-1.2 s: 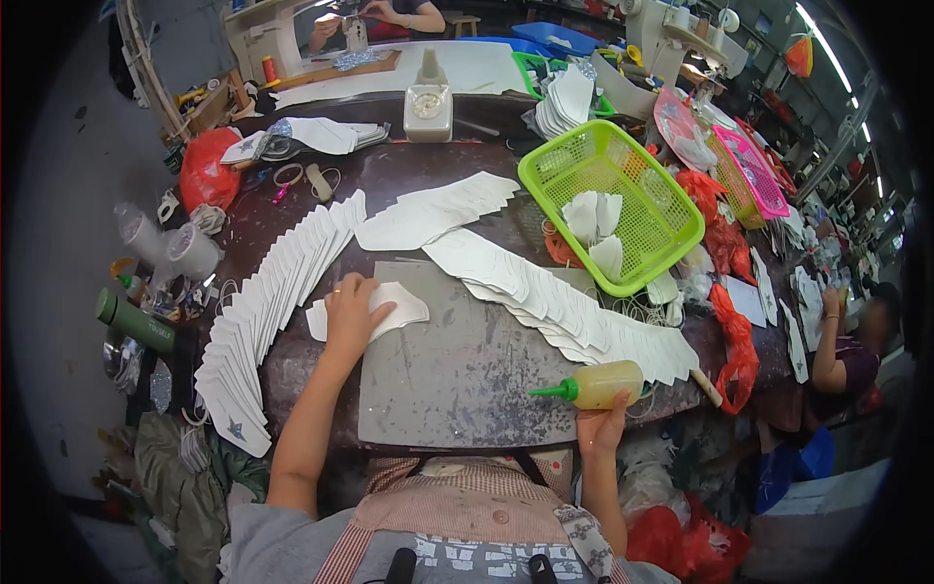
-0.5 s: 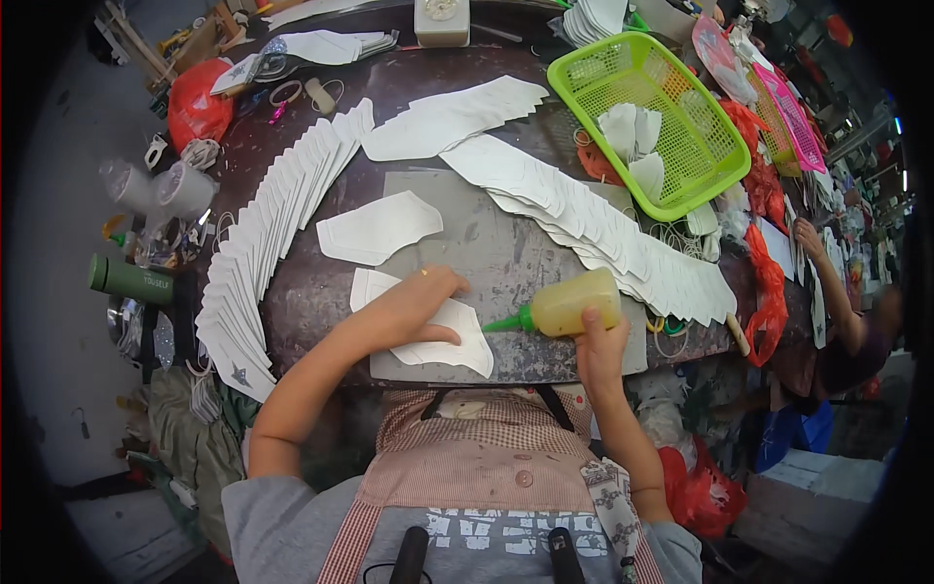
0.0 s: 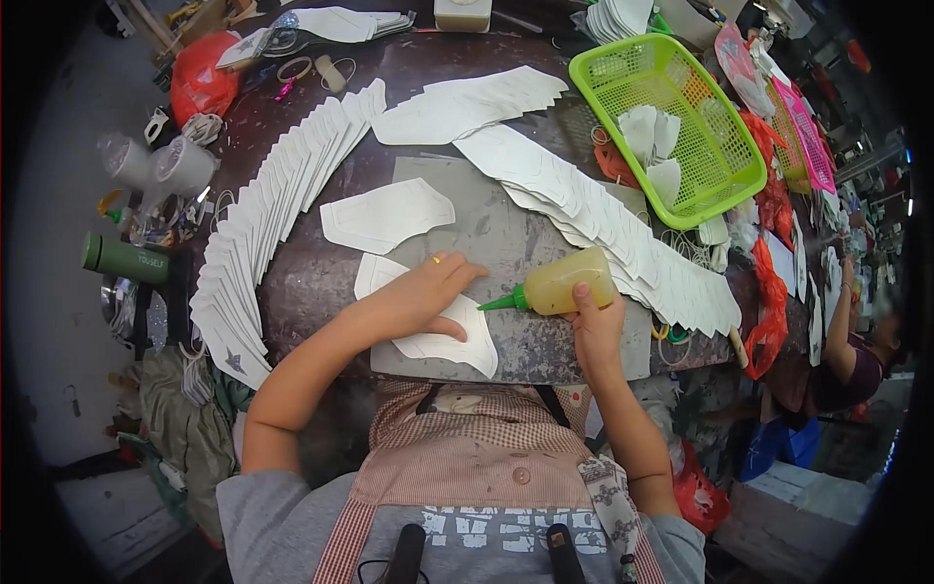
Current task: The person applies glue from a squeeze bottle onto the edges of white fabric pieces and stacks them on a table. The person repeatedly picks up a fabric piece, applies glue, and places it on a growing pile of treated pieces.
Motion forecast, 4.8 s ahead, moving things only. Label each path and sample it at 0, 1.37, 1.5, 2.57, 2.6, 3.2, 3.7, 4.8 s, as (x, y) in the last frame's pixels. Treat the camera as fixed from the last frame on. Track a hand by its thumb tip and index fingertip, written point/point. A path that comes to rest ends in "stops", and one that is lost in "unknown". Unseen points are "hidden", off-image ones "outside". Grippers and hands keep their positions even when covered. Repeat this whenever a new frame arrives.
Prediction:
glue squeeze bottle with green nozzle: (562, 285) (638, 331) (634, 333) (619, 326) (613, 320) (577, 300) (580, 329) (635, 355)
white fabric piece: (428, 314) (425, 239) (434, 135) (427, 128) stops
white fabric piece: (387, 216) (387, 216) (387, 216) (436, 332) stops
left hand: (462, 338)/(482, 275) (426, 228)/(421, 184) (431, 115)/(423, 79) (455, 332)/(474, 299) (459, 339)/(481, 305) (469, 343)/(479, 297) (469, 341)/(477, 297) (464, 334)/(469, 303)
right hand: (578, 280)/(573, 271) (669, 344)/(649, 310) (665, 350)/(650, 315) (650, 333)/(639, 304) (643, 328)/(634, 301) (592, 294)/(587, 285) (594, 327)/(591, 310) (668, 363)/(642, 336)

